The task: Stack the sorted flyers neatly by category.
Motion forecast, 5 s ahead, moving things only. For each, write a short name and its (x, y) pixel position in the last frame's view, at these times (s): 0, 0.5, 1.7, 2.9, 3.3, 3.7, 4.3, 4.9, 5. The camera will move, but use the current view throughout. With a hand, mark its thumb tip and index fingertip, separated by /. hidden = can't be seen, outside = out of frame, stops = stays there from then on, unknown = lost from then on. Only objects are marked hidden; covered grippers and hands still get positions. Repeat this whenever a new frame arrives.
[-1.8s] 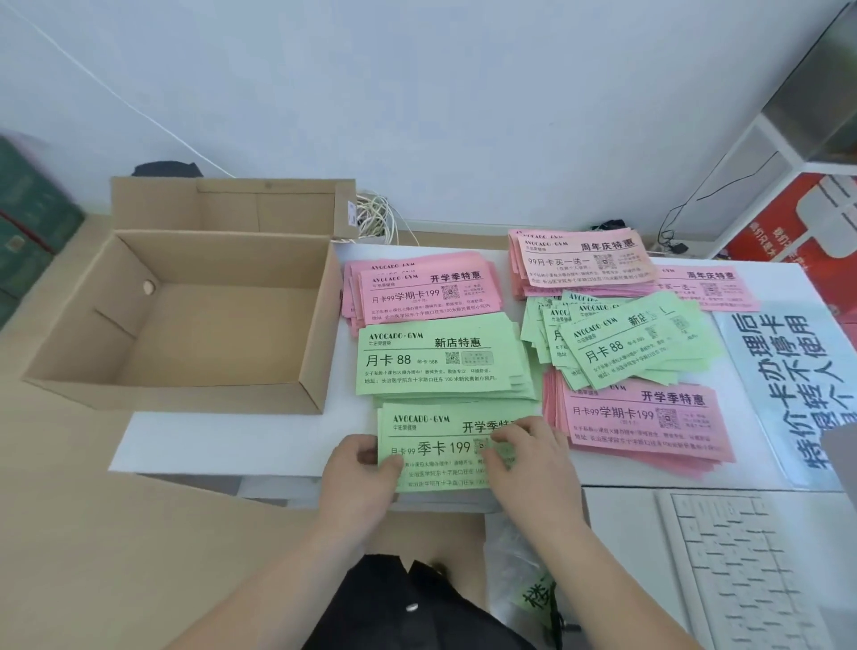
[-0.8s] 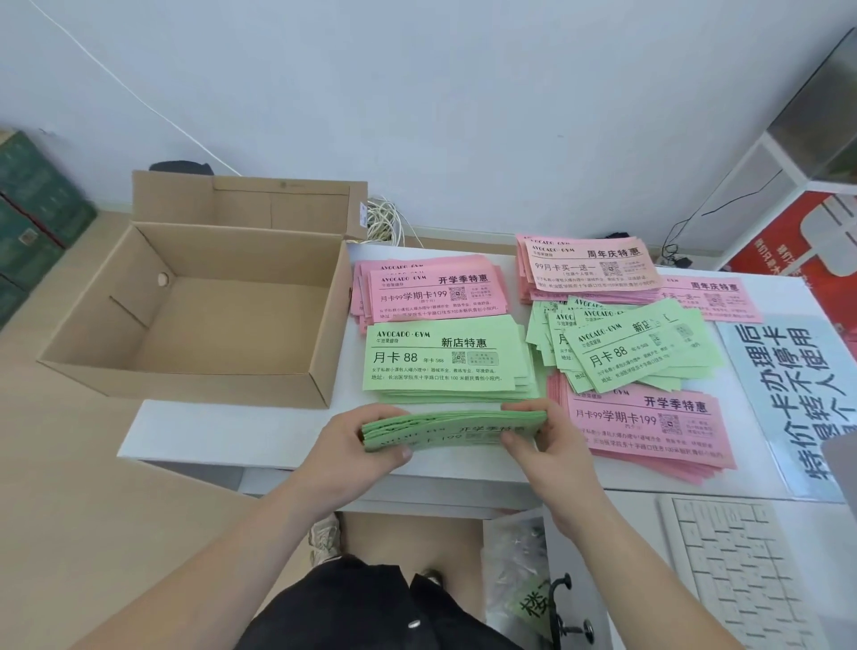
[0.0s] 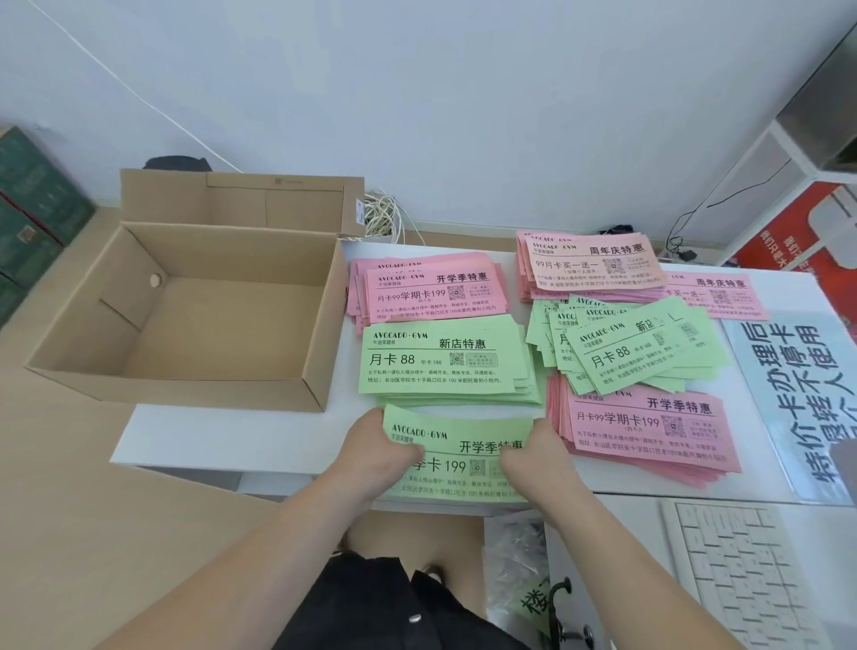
stack of green 88 monthly-card flyers: (447, 358) (447, 358) (450, 354) (478, 350) (457, 354) (446, 342) (463, 344) (462, 357) (460, 354)
left hand: (419, 448)/(410, 425) (405, 487)/(382, 412) (395, 361)/(391, 347) (474, 347)/(467, 324) (431, 357)/(418, 324) (402, 360)/(392, 310) (410, 368)/(408, 324) (411, 380)/(409, 340) (411, 374)/(405, 339)
right hand: (511, 456)/(518, 439) (484, 496)/(512, 420) (492, 355)/(522, 356) (506, 366)/(529, 363) (496, 366)/(520, 356) (502, 375)/(507, 327) (510, 377)/(526, 343) (500, 385)/(543, 308) (500, 383)/(530, 319)

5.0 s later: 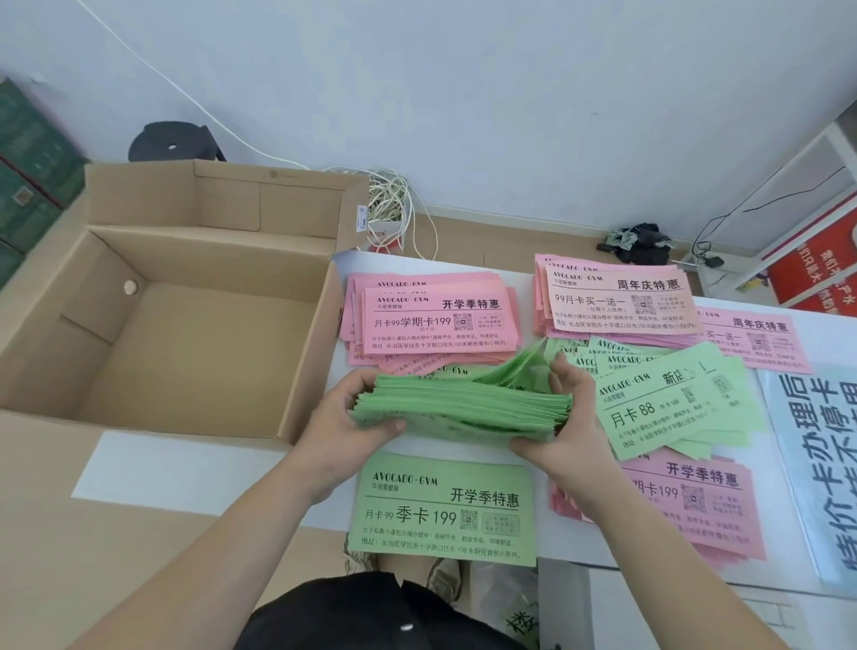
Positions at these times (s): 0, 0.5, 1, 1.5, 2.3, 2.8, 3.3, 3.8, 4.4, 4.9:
stack of green 88 monthly-card flyers: (461, 406) (460, 405) (458, 412) (456, 411) (455, 408) (456, 412) (458, 430) (452, 413) stops
left hand: (403, 425)/(399, 385) (395, 435)/(393, 402) (398, 449)/(396, 401) (405, 437)/(394, 384) (403, 447)/(392, 389) (413, 448)/(390, 396) (390, 387)/(393, 419) (376, 370)/(389, 376) (372, 348)/(396, 348) (398, 442)/(384, 372)
right hand: (503, 442)/(544, 368) (510, 449)/(563, 338) (513, 450)/(530, 385) (501, 444)/(533, 387) (498, 443)/(524, 387) (486, 443)/(523, 381) (532, 385)/(533, 384) (532, 376)/(519, 379) (532, 367)/(520, 381) (493, 443)/(521, 389)

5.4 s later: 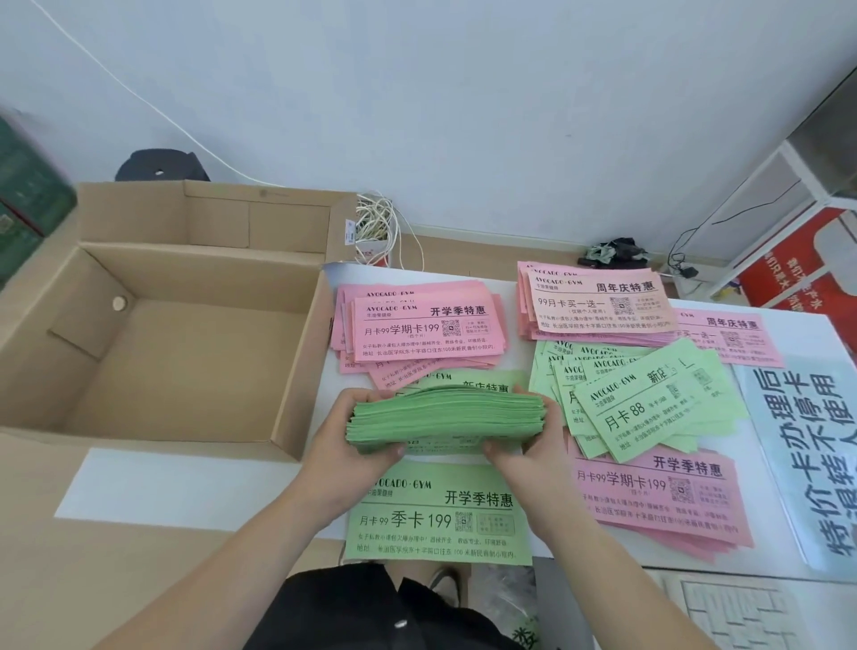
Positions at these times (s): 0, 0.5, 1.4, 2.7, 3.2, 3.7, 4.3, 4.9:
stack of green 88 monthly-card flyers: (446, 418) (471, 417) (589, 409) (435, 410) (437, 413) (438, 408) (443, 404) (439, 411)
left hand: (402, 448)/(388, 406) (420, 430)/(412, 386) (416, 406)/(413, 393) (378, 409)/(371, 388) (367, 455)/(366, 363) (367, 440)/(378, 374) (368, 431)/(385, 369) (389, 330)/(366, 316)
right hand: (481, 442)/(514, 393) (518, 441)/(520, 403) (631, 424)/(610, 380) (515, 383)/(502, 384) (449, 484)/(482, 380) (478, 452)/(476, 395) (492, 444)/(488, 390) (482, 321)/(489, 304)

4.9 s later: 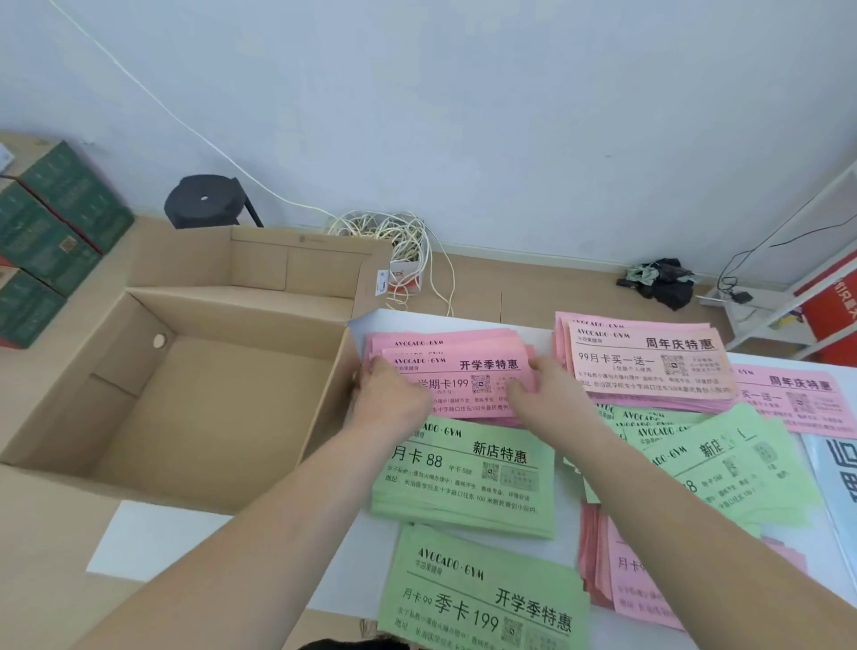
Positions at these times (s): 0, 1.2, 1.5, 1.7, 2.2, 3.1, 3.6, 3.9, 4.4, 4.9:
stack of pink 199 semester-card flyers: (453, 374) (464, 374) (471, 370) (466, 375) (459, 319) (465, 355) (461, 351) (461, 358) (456, 355) (451, 348)
left hand: (416, 389)/(393, 368) (425, 374)/(397, 366) (432, 367)/(425, 360) (428, 379)/(427, 361) (405, 348)/(401, 304) (424, 383)/(406, 352) (426, 393)/(407, 360) (431, 394)/(403, 358) (433, 388)/(403, 363) (424, 387)/(397, 356)
right hand: (515, 383)/(523, 361) (491, 391)/(511, 384) (499, 395)/(518, 383) (489, 402)/(517, 393) (492, 344)/(545, 289) (501, 366)/(517, 327) (489, 356)/(513, 322) (510, 312)/(523, 314) (512, 303)/(518, 315) (511, 301)/(515, 319)

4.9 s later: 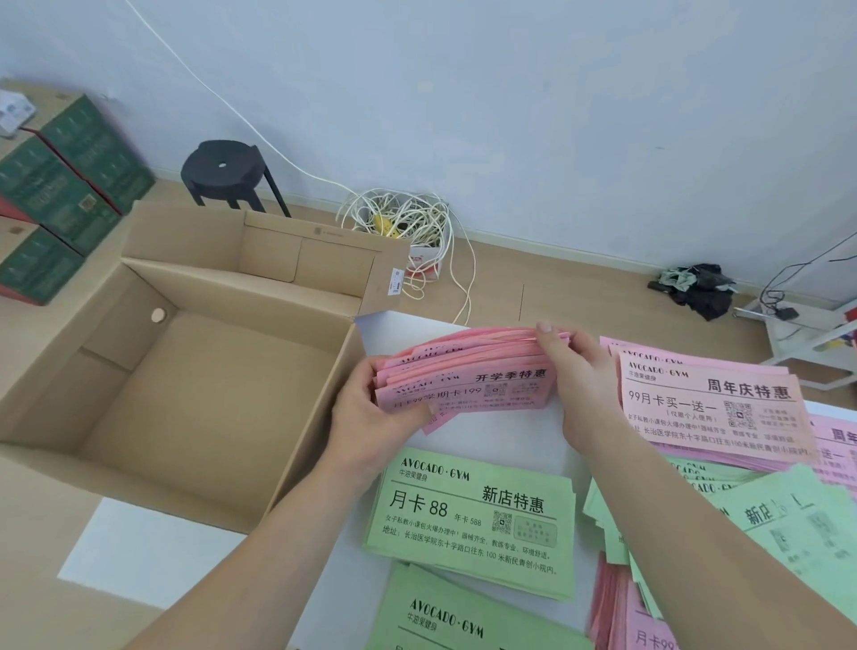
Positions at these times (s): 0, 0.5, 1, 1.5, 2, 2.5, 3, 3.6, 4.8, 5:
stack of pink 199 semester-card flyers: (466, 373) (468, 379) (476, 383) (476, 357) (501, 430) (512, 451) (496, 482) (497, 456) (530, 438) (537, 451)
left hand: (431, 414)/(404, 376) (430, 420)/(411, 386) (443, 429)/(426, 395) (440, 371)/(440, 340) (468, 406)/(481, 359) (520, 389)/(514, 372) (474, 367)/(495, 390) (460, 352)/(446, 384) (513, 321)/(498, 344) (541, 337)/(510, 346)
right hand: (541, 324)/(543, 346) (551, 323)/(552, 319) (541, 324)/(528, 314) (545, 313)/(548, 303) (496, 418)/(485, 345) (529, 413)/(536, 375) (517, 424)/(529, 391) (525, 421)/(513, 410) (578, 395)/(567, 364) (606, 357)/(556, 362)

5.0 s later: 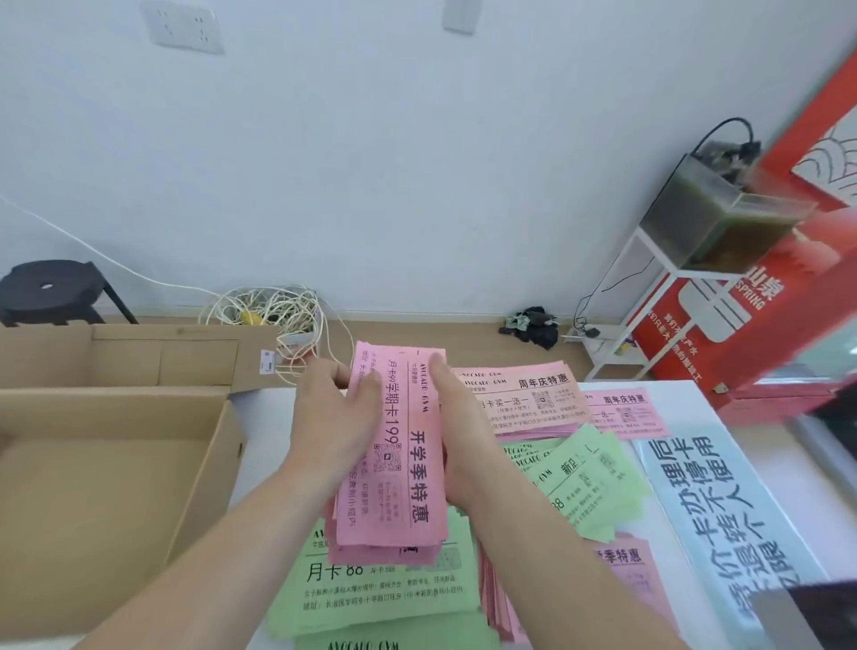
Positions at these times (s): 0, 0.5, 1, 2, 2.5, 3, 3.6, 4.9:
stack of pink 199 semester-card flyers: (391, 452) (347, 397) (345, 436) (359, 449) (351, 426) (352, 427) (356, 432) (352, 426)
left hand: (376, 367)/(357, 380) (310, 419)/(277, 329) (302, 438)/(303, 424) (300, 470)/(294, 452) (307, 440)/(308, 408) (324, 477)/(337, 378) (327, 489)/(350, 386) (322, 441)/(303, 425)
right hand: (419, 370)/(390, 383) (369, 410)/(326, 349) (361, 435)/(348, 406) (396, 449)/(394, 414) (398, 417)/(410, 377) (377, 476)/(362, 372) (386, 480)/(359, 380) (386, 414)/(402, 388)

